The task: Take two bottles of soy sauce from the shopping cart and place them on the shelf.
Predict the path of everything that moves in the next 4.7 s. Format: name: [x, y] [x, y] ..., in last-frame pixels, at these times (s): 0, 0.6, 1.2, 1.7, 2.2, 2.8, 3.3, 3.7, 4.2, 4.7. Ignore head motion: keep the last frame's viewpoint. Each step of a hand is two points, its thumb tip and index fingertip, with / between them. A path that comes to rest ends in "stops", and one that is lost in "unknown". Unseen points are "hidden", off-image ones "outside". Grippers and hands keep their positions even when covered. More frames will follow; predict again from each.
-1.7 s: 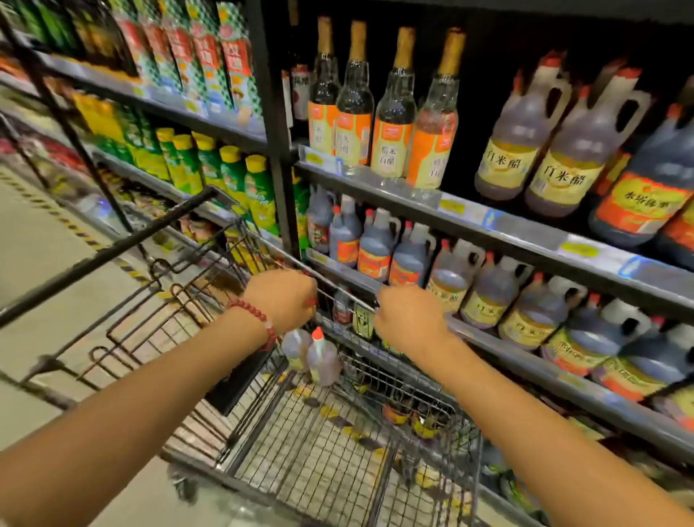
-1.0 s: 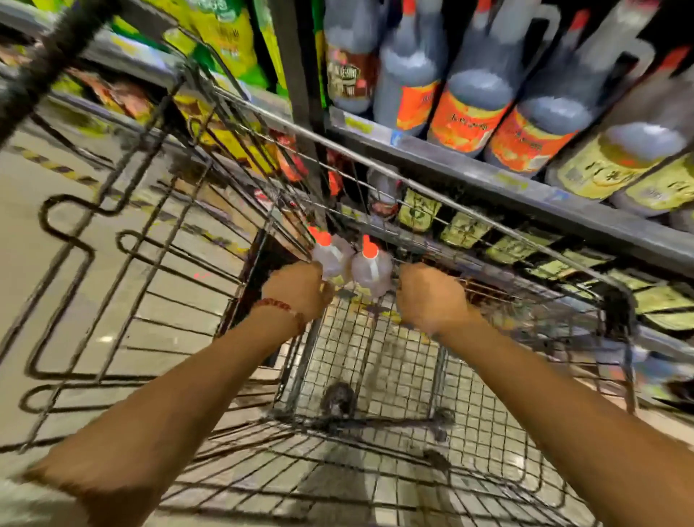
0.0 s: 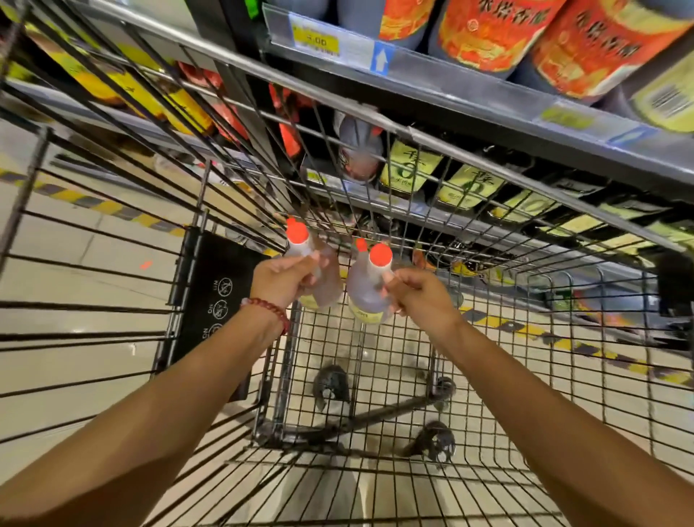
translucent vinegar jug with yellow label and red cap: [313, 272] [524, 293] hidden hidden hidden hidden hidden hidden hidden hidden
translucent vinegar jug with yellow label and red cap: [371, 286] outside hidden hidden hidden hidden hidden hidden hidden hidden
left hand: [320, 258]/[326, 271] [662, 259]/[601, 280] unknown
right hand: [382, 275]/[382, 300] outside unknown

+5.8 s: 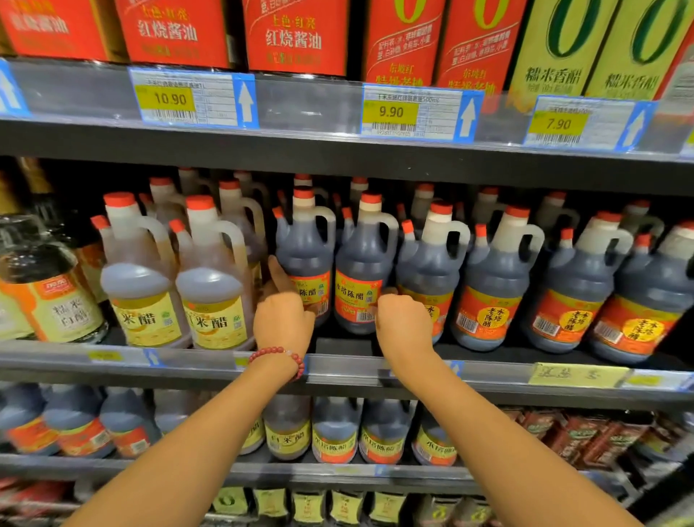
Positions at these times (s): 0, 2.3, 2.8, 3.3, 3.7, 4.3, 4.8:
right hand: [393, 308]/[390, 302] [339, 256]/[392, 212] [347, 255]/[385, 221] [354, 256]/[383, 221] [370, 291]/[387, 249] [484, 316]/[523, 320] [483, 313]/[523, 327]

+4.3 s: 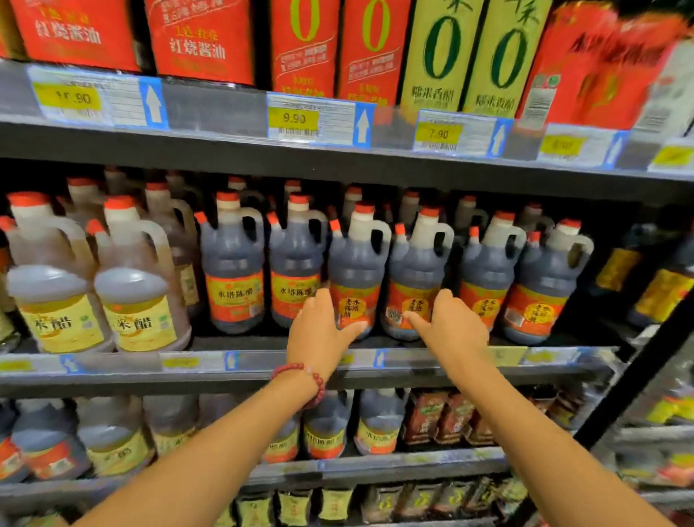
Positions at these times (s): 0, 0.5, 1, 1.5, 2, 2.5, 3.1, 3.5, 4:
left hand: [365, 319]/[332, 299] [377, 306]/[324, 289] [375, 306]/[332, 271] [374, 306]/[331, 273] [473, 300]/[441, 272] [489, 308]/[441, 269] [503, 304]/[447, 265] stops
right hand: [407, 307]/[440, 309] [409, 305]/[441, 315] [415, 303]/[440, 309] [416, 304]/[438, 307] [510, 289]/[530, 305] [518, 309]/[556, 307] [520, 310]/[551, 299] [520, 310]/[547, 298] [518, 310]/[546, 294]

